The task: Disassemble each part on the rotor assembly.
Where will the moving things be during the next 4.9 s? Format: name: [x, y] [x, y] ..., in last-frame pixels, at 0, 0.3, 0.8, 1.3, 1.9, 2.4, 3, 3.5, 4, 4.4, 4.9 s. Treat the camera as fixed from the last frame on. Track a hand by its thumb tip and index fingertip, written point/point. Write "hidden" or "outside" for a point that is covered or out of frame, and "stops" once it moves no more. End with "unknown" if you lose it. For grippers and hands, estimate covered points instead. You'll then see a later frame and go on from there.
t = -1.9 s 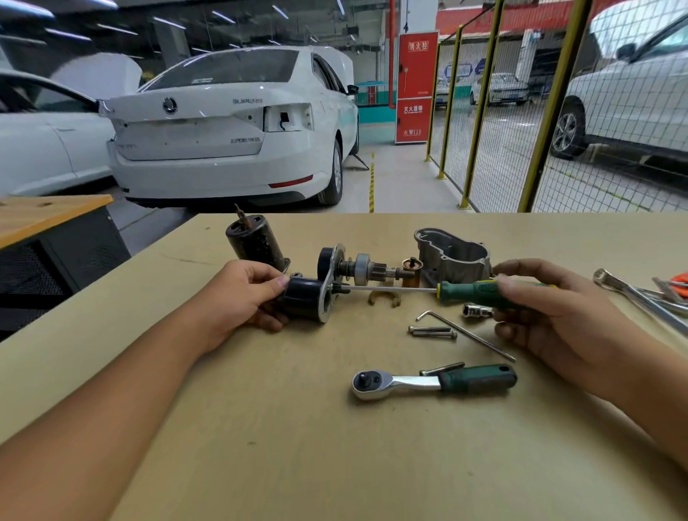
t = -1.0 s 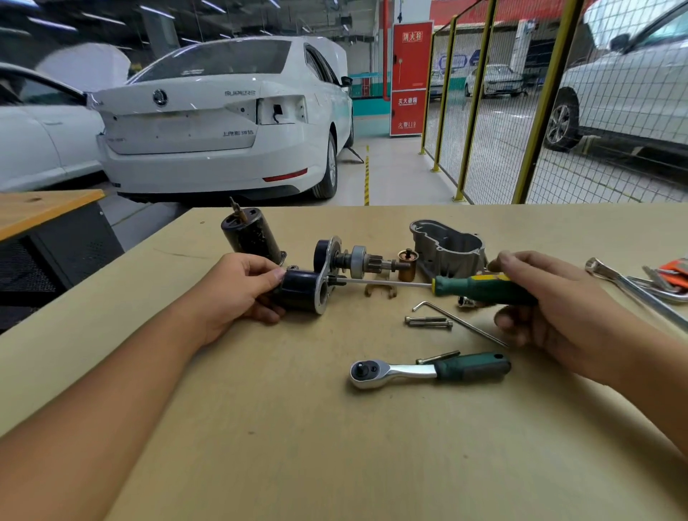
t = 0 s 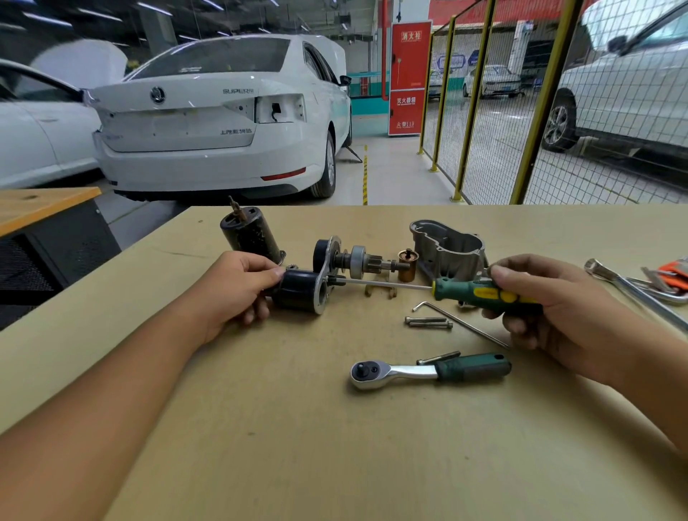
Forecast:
green and yellow screwdriver: [451, 289] [450, 287] [446, 288] [447, 287] [448, 288] [447, 293] [445, 288] [441, 288] [434, 298] [436, 290] [448, 285]
black solenoid with metal plate: [303, 288] [306, 289] [307, 284] [309, 284] [307, 288] [308, 289] [304, 284] [298, 278] [296, 277] [294, 278] [301, 283]
left hand: [278, 272]/[285, 282] [310, 259]/[302, 270] [326, 275]/[330, 266] [325, 272]/[329, 266] [330, 296]/[331, 271] [315, 312]/[332, 269] [313, 313]/[326, 247] [318, 294]/[312, 257] [319, 289]/[319, 248] [305, 307]/[298, 258] [298, 310]/[308, 256]
right hand: [494, 272]/[484, 275] [497, 261]/[477, 277] [484, 283]/[473, 279] [488, 284]/[477, 273] [491, 266]/[476, 278] [485, 281]/[473, 280] [482, 302]/[478, 277] [475, 296]/[470, 280] [467, 282]/[457, 283] [476, 275]/[466, 271] [496, 258]/[478, 274]

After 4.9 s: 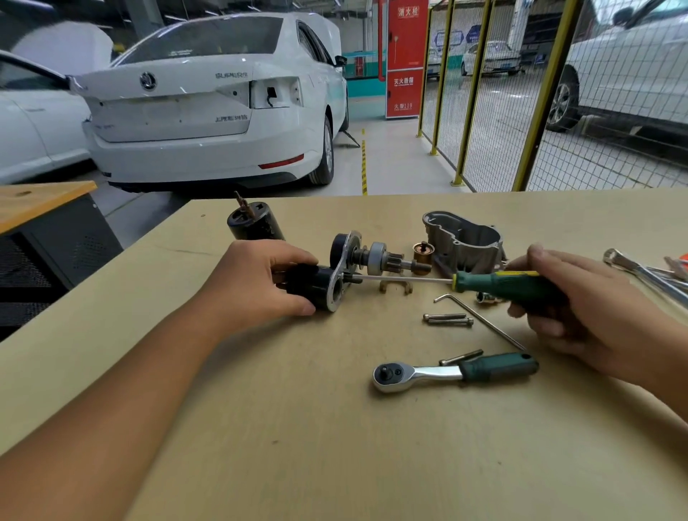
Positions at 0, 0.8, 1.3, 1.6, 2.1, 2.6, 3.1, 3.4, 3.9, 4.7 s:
left hand: [315, 311]/[322, 254] [333, 311]/[322, 261] stops
right hand: [522, 255]/[500, 270] [514, 273]/[498, 277] [519, 262]/[501, 285] [519, 295]/[506, 266] [520, 266]/[498, 273] [521, 268]/[504, 269] [517, 295]/[504, 261] [510, 306]/[503, 260] [519, 272]/[508, 264] [507, 276]/[495, 263]

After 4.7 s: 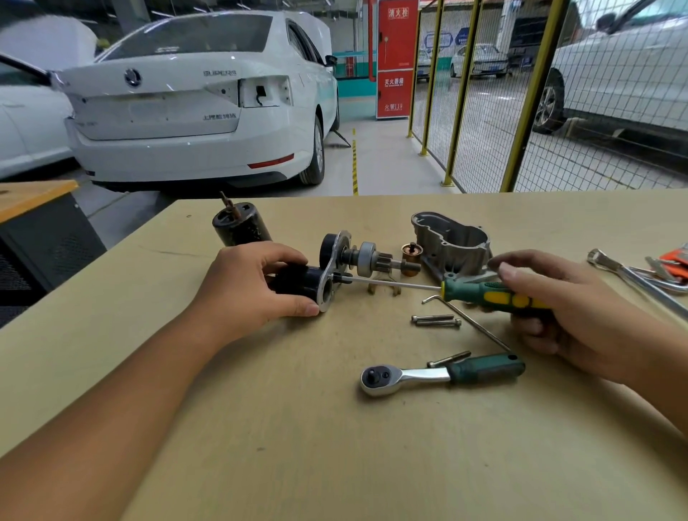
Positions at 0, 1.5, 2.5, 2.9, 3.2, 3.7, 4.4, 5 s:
left hand: [316, 312]/[309, 263] [317, 312]/[310, 263] [317, 312]/[310, 261] [317, 313]/[309, 264] [318, 314]/[310, 264] [333, 289]/[330, 243] [331, 272]/[337, 263] [325, 312]/[318, 245]
right hand: [494, 277]/[483, 264] [503, 283]/[492, 255] [506, 299]/[489, 259] [502, 308]/[492, 262] [505, 280]/[489, 270] [495, 305]/[488, 271] [506, 286]/[488, 272] [498, 278]/[483, 276]

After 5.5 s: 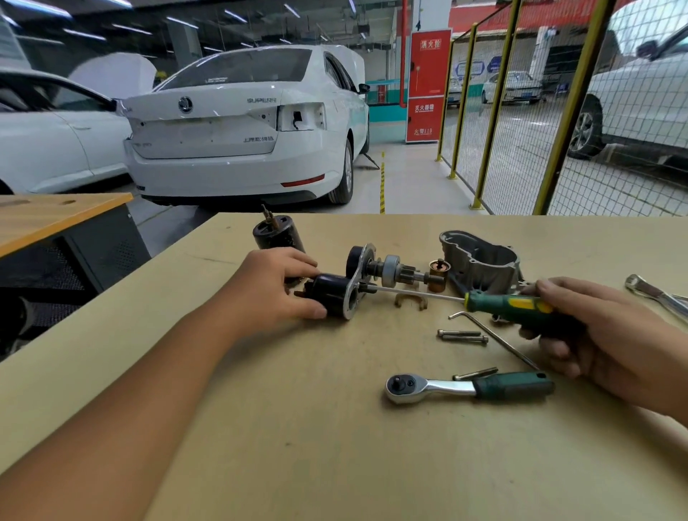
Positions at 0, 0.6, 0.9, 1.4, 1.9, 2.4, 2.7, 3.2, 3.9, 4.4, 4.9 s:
chrome socket bit: [501, 319] [501, 319] [501, 319] [501, 319] [526, 342] [552, 361] stops
right hand: [535, 288]/[514, 297] [531, 319]/[524, 294] [529, 315]/[520, 297] [529, 287]/[522, 289] [541, 269]/[523, 293] [542, 269]/[524, 292] [535, 293]/[524, 287] [533, 278]/[520, 282] [536, 275]/[520, 288] [533, 301]/[526, 286] [534, 292]/[524, 285]

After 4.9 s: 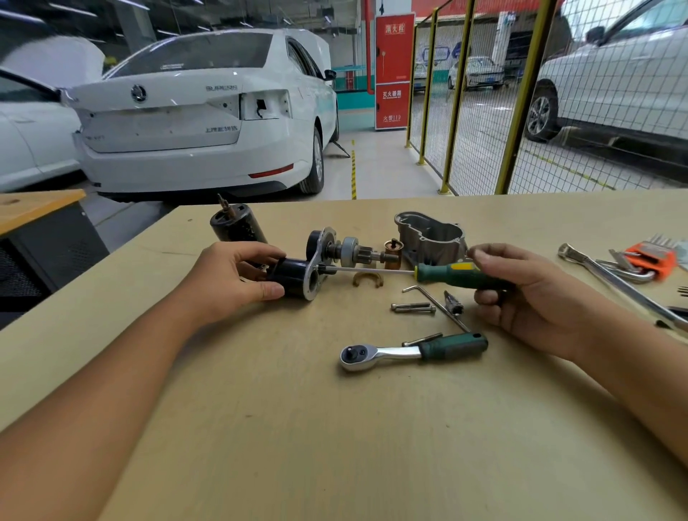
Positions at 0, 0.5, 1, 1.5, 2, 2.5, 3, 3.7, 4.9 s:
right hand: [468, 261]/[463, 256] [471, 250]/[460, 266] [467, 281]/[464, 251] [468, 251]/[459, 265] [464, 277]/[461, 260] [466, 278]/[460, 257] [465, 267]/[459, 259] [469, 278]/[465, 249] [466, 273]/[460, 257]

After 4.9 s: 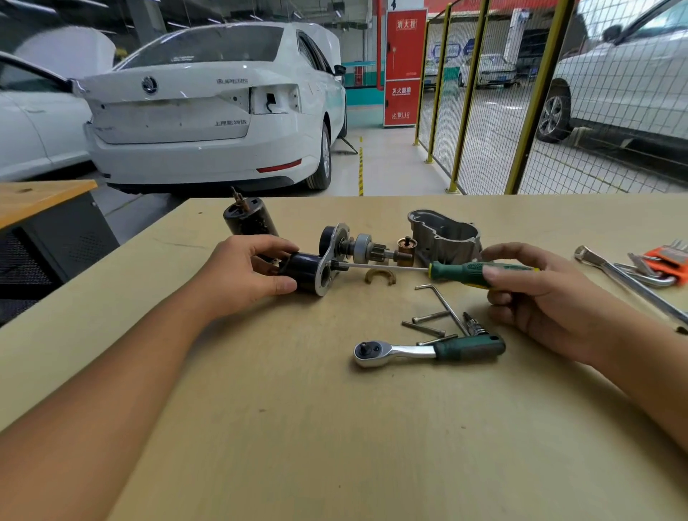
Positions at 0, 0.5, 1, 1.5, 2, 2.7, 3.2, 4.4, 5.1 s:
left hand: [293, 288]/[299, 249] [313, 279]/[307, 249] [331, 269]/[320, 236] [330, 264]/[336, 257] [327, 268]/[332, 260] stops
right hand: [484, 274]/[476, 258] [494, 245]/[483, 266] [487, 261]/[475, 269] [484, 272]/[476, 264] [487, 284]/[480, 260] [484, 256]/[469, 264] [487, 251]/[473, 261] [482, 254]/[468, 268] [475, 263]/[466, 266]

